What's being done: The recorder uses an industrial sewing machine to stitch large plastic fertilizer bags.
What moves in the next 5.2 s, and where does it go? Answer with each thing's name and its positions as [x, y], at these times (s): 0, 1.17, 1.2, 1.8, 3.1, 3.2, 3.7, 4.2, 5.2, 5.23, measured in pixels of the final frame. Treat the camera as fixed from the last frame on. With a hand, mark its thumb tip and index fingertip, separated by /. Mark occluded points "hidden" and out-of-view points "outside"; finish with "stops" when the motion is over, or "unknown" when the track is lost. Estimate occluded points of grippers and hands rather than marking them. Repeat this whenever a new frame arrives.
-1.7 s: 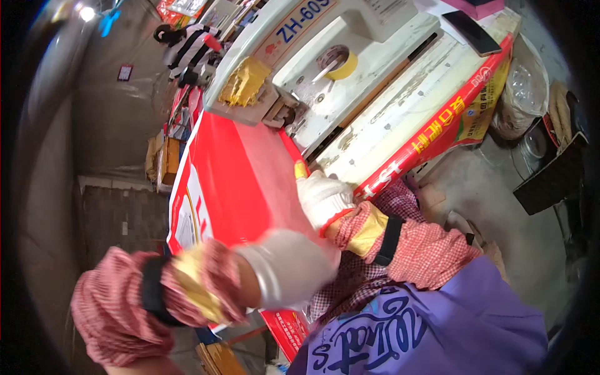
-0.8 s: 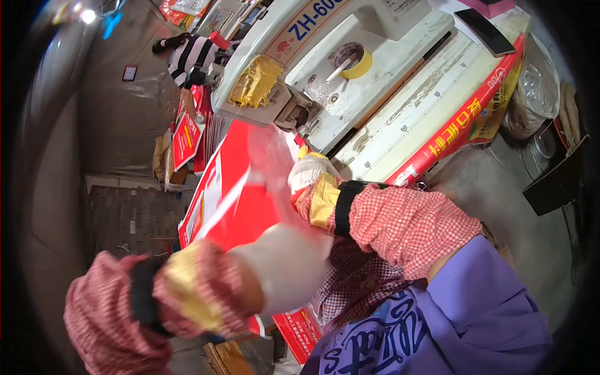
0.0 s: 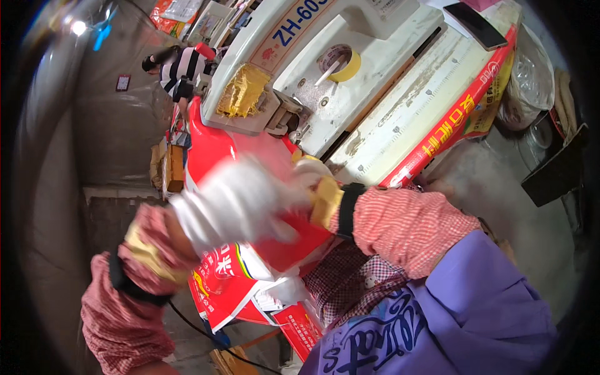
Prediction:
red and white LUXI fertilizer bag: [248, 220] [192, 224] [191, 233] [227, 311] [324, 329] [324, 329] [293, 339] [317, 332] [305, 331] [305, 331]
left hand: [273, 223]/[286, 203] [155, 279]/[156, 273] [147, 293]/[149, 286] [248, 347]/[251, 339] [382, 357]/[385, 357] [383, 357]/[387, 356] [279, 371]/[276, 367] [377, 361]/[380, 362] [350, 309]/[345, 303] [352, 308]/[345, 303]
right hand: [300, 175]/[290, 174] [253, 201]/[254, 196] [254, 215]/[257, 210] [253, 278]/[259, 279] [325, 278]/[314, 277] [325, 280]/[313, 278] [326, 278]/[324, 271] [311, 286]/[315, 282] [300, 288]/[295, 285] [298, 289]/[293, 286]

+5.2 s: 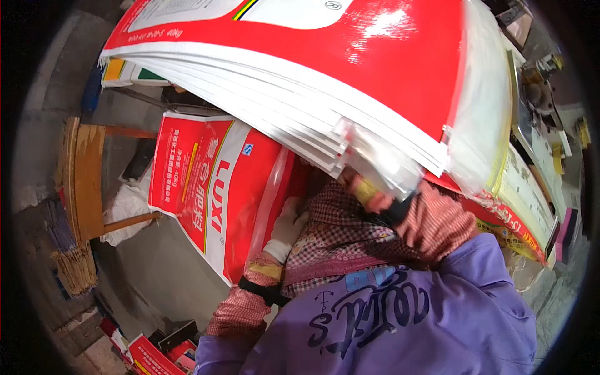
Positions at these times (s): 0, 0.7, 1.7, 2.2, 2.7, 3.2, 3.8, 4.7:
red and white LUXI fertilizer bag: [309, 33] [309, 33] [309, 33] outside outside outside outside outside
left hand: [305, 214]/[298, 198] [297, 195]/[283, 182] [267, 216]/[261, 219] [466, 126]/[467, 103] [454, 52]/[446, 61] outside [364, 270]/[369, 268] unknown
right hand: [321, 149]/[318, 137] [345, 197]/[340, 186] [341, 199]/[344, 191] [433, 241]/[425, 223] [464, 77]/[463, 77] [446, 73]/[445, 64] [460, 22]/[453, 11] [346, 92]/[338, 82]

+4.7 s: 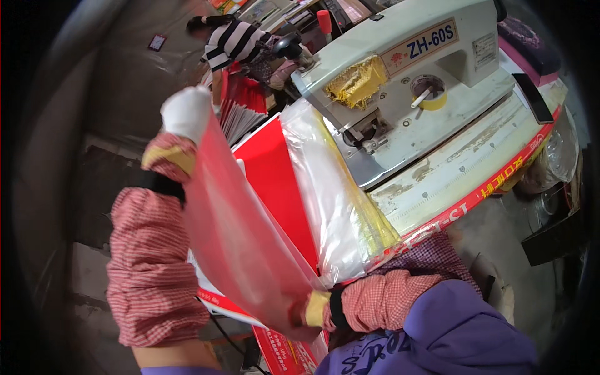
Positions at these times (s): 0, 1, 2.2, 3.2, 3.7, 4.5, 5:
red and white LUXI fertilizer bag: [244, 239] [263, 229] [326, 266] [305, 175] [286, 178] [265, 190] [270, 195]
left hand: [199, 99]/[199, 100] [203, 78]/[198, 84] [335, 155]/[333, 153] [369, 265]/[382, 240] [367, 295]/[365, 273] [344, 328]/[339, 323] [377, 312]/[374, 303]
right hand: [279, 283]/[277, 279] [324, 253]/[332, 242] [437, 287]/[443, 284] [359, 168]/[359, 164] [355, 170]/[355, 166] [365, 194]/[365, 184] [356, 180]/[363, 167]

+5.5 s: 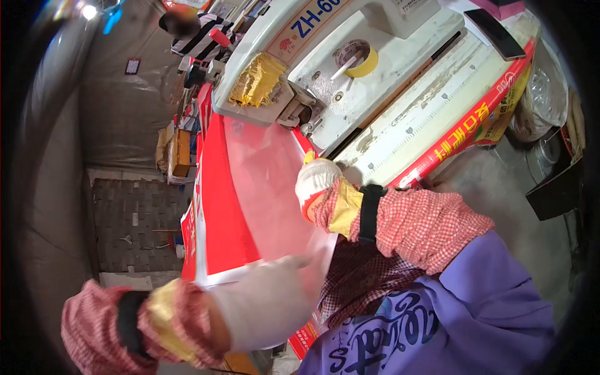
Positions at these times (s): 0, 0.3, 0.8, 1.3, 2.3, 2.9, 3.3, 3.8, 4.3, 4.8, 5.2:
red and white LUXI fertilizer bag: [244, 202] [245, 195] [249, 181] [208, 162] [212, 275] [241, 356] [275, 355] [316, 323] [317, 322] [273, 337] [273, 337]
red and white LUXI fertilizer bag: [233, 226] [233, 226] [233, 226] [233, 226] [233, 226] [233, 226] [233, 226] [233, 226] [233, 226] [235, 216] [233, 211]
left hand: [275, 314]/[278, 296] [352, 286]/[352, 263] [279, 224]/[277, 221] [297, 178]/[295, 175] [254, 306]/[252, 292] outside [339, 374]/[342, 368] [373, 356]/[376, 356] [339, 350]/[334, 355] [301, 237]/[284, 226] [280, 217]/[278, 208]
right hand: [308, 188]/[311, 174] [297, 176]/[299, 167] [327, 190]/[331, 184] [293, 149]/[290, 149] [285, 318]/[278, 307] [237, 305]/[247, 304] [266, 307]/[266, 305] [307, 278]/[309, 276] [311, 291]/[314, 289] [327, 302]/[328, 298] [284, 197]/[288, 191]

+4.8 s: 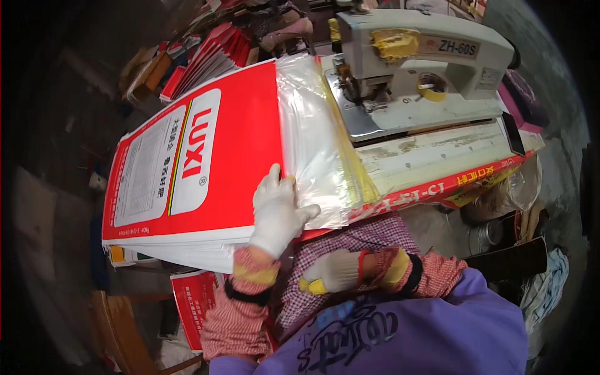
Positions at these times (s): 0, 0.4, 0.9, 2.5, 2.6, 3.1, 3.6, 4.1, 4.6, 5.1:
red and white LUXI fertilizer bag: [202, 155] [202, 149] [196, 156] [187, 166] [189, 170] [220, 224] [216, 228] [222, 154] [209, 161] [276, 226]
left hand: [305, 204]/[288, 184] [289, 172]/[284, 164] [279, 160]/[281, 168] [235, 243]/[229, 237] [255, 267]/[250, 265] [272, 91]/[279, 64] [252, 77]/[250, 75] outside outside [313, 82]/[314, 79]
right hand: [313, 289]/[307, 285] [321, 150]/[319, 148] [283, 181]/[296, 175] [254, 217]/[251, 219] [250, 162]/[250, 158] [246, 139]/[236, 112] [221, 191]/[215, 182] [345, 175]/[357, 148] [307, 182]/[311, 169] [392, 234]/[382, 231]

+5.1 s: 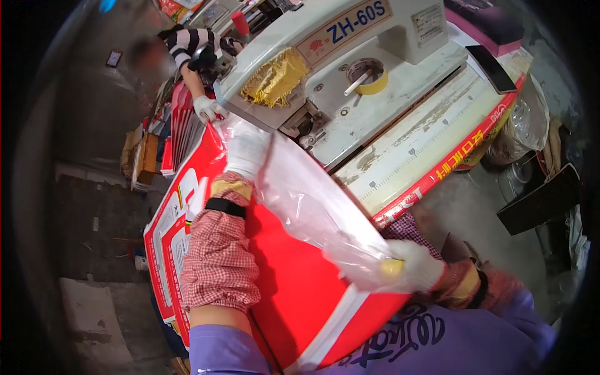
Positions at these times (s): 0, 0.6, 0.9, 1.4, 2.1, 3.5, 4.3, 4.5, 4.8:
red and white LUXI fertilizer bag: [291, 267] [293, 270] [298, 273] [271, 220] [268, 185] [233, 214] [244, 188] [230, 209] [232, 209]
left hand: [255, 136]/[256, 132] [272, 153]/[278, 148] [275, 148]/[278, 146] [219, 94]/[218, 93] [322, 271]/[342, 221] [334, 320]/[329, 318] [251, 272]/[236, 259] [340, 313]/[334, 307] [350, 299]/[354, 283]
right hand: [365, 272]/[361, 266] [393, 283]/[398, 273] [393, 281]/[394, 275] [306, 186]/[307, 178] [308, 177]/[303, 172] [296, 179]/[300, 175] [293, 189]/[298, 192] [307, 179]/[310, 184] [307, 167]/[306, 171]

